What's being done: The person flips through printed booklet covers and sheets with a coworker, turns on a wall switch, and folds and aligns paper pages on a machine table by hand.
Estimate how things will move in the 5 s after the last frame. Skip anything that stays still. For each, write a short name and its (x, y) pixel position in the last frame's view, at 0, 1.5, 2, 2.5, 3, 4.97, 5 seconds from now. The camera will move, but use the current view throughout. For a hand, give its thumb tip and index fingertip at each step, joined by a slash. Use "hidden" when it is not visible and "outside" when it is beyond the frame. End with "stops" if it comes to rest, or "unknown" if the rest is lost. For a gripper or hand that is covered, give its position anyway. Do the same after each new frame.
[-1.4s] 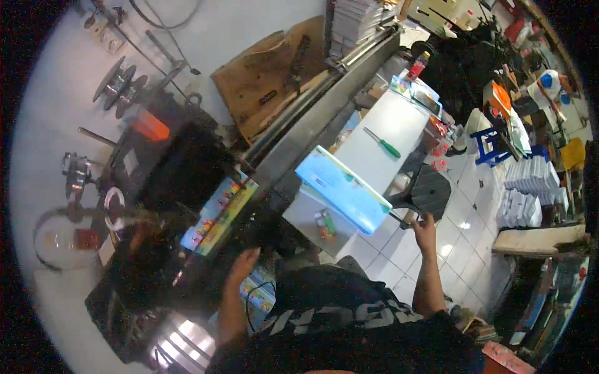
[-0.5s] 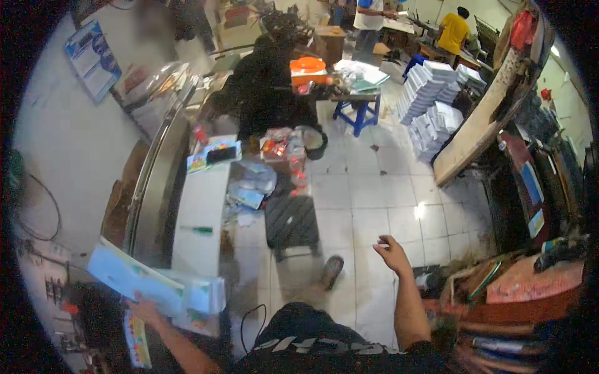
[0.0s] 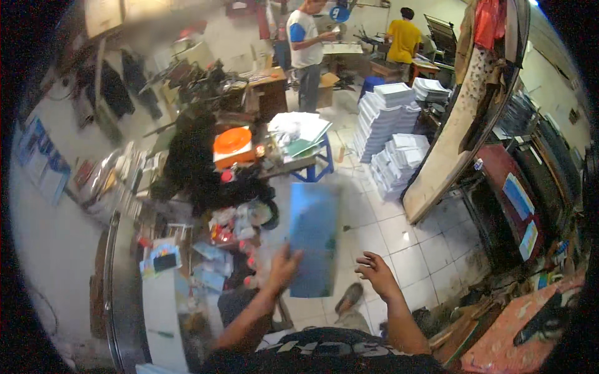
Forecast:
booklet with blue and green printed cover: (314, 239) (349, 73) (344, 71) (339, 62) (331, 70) (323, 70) (324, 70)
left hand: (297, 251)/(293, 243) (346, 60)/(351, 64) (330, 62)/(334, 67) (327, 52)/(331, 54) (326, 62)/(326, 64) (321, 64)/(318, 65) (321, 64)/(318, 65)
right hand: (359, 268)/(363, 254) (356, 68)/(356, 62) (354, 60)/(352, 62) (350, 53)/(346, 56) (351, 63)/(351, 67) (370, 90)/(372, 93) (370, 89)/(372, 92)

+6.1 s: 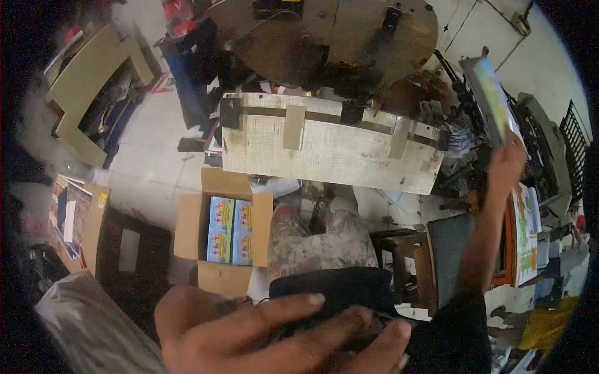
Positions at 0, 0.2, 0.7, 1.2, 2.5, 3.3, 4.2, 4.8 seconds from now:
booklet with blue and green printed cover: (493, 101) (431, 139) (419, 143) (403, 144) (386, 133) (379, 135) (318, 132) (319, 130)
left hand: (352, 367)/(366, 351) outside (365, 143)/(353, 130) (368, 130)/(362, 124) (339, 120)/(334, 104) (329, 113)/(324, 97) (272, 109)/(259, 91) (272, 109)/(262, 91)
right hand: (502, 144)/(507, 130) (441, 155)/(438, 140) (427, 162)/(423, 150) (413, 178)/(414, 162) (431, 134)/(435, 123) (424, 135)/(438, 120) (384, 132)/(396, 112) (389, 130)/(402, 112)

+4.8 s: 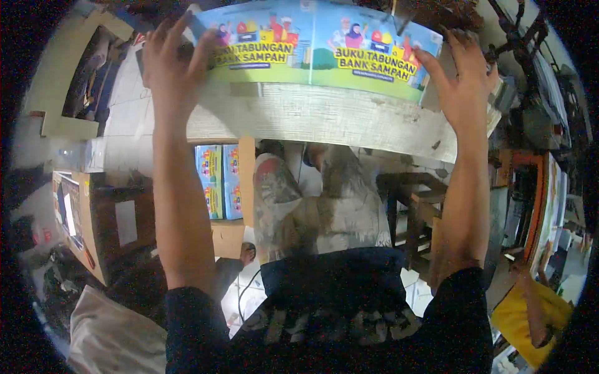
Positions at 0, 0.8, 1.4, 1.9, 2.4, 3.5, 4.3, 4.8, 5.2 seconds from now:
booklet with blue and green printed cover: (312, 49) (263, 45) (257, 126) (166, 356) (154, 370) hidden hidden hidden hidden
left hand: (209, 34)/(188, 14) (172, 49)/(154, 29) (183, 146)/(166, 126) (186, 272)/(180, 278) (194, 302)/(189, 305) (282, 230)/(268, 217) (308, 211)/(293, 192) (314, 231)/(307, 215) (305, 223)/(296, 209)
right hand: (422, 57)/(446, 32) (367, 49)/(399, 15) (368, 129)/(381, 99) (313, 267)/(312, 266) (229, 273)/(231, 276) (312, 193)/(304, 170) (311, 185)/(308, 172) (316, 191)/(314, 173) (316, 190)/(315, 177)

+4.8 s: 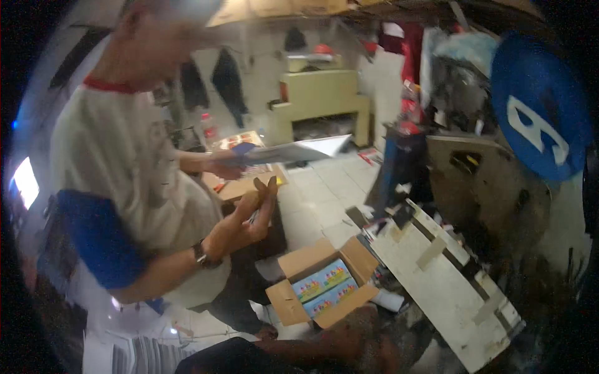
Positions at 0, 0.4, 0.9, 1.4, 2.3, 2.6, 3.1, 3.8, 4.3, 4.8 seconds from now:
left hand: (348, 357)/(353, 348) (360, 343)/(361, 335) (411, 163)/(410, 175) (416, 171)/(421, 178) (421, 185)/(426, 178) (422, 189)/(429, 182) (396, 192)/(394, 189) (357, 340)/(357, 320) (358, 337)/(361, 319) (361, 338)/(363, 320)

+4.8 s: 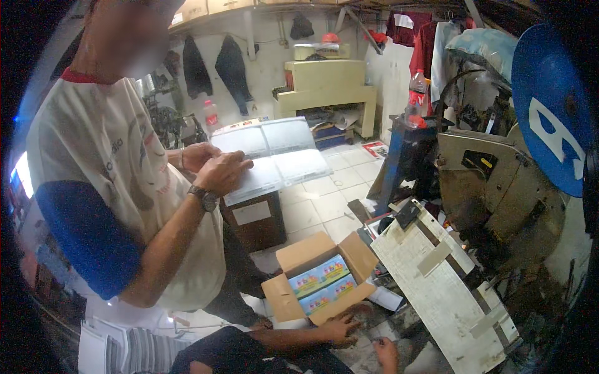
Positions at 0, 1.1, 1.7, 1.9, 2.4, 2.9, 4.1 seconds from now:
left hand: (357, 340)/(361, 322) (354, 331)/(356, 318) (352, 331)/(355, 318) (353, 331)/(355, 318) (352, 331)/(353, 318) (352, 330)/(354, 317) (341, 317)/(345, 305)

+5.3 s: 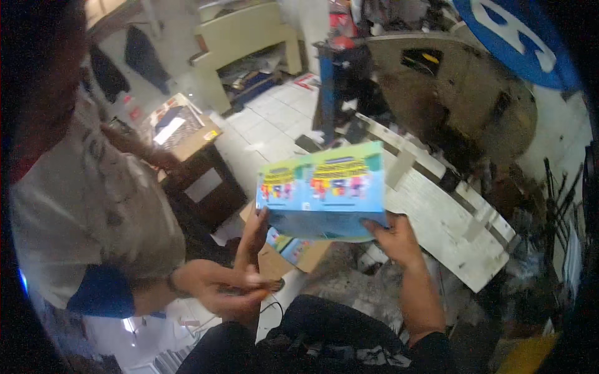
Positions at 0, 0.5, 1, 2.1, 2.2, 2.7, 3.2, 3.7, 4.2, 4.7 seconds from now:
booklet with blue and green printed cover: (318, 194) (423, 257) (423, 281) (431, 290) (432, 291) (438, 279) (439, 287) (444, 286) (445, 276) (432, 284)
left hand: (270, 209)/(274, 205) (364, 279)/(366, 273) (373, 291)/(372, 285) (371, 295)/(364, 290) (373, 295)/(367, 291) (420, 292)/(421, 270) (435, 288)/(434, 267) (420, 278)/(425, 259) (375, 304)/(391, 275) (384, 298)/(404, 266)
right hand: (365, 224)/(362, 215) (441, 299)/(450, 291) (391, 292)/(389, 281) (383, 295)/(389, 290) (385, 294)/(390, 289) (433, 311)/(426, 277) (449, 293)/(435, 273) (430, 281)/(431, 263) (410, 266)/(414, 252) (422, 270)/(425, 263)

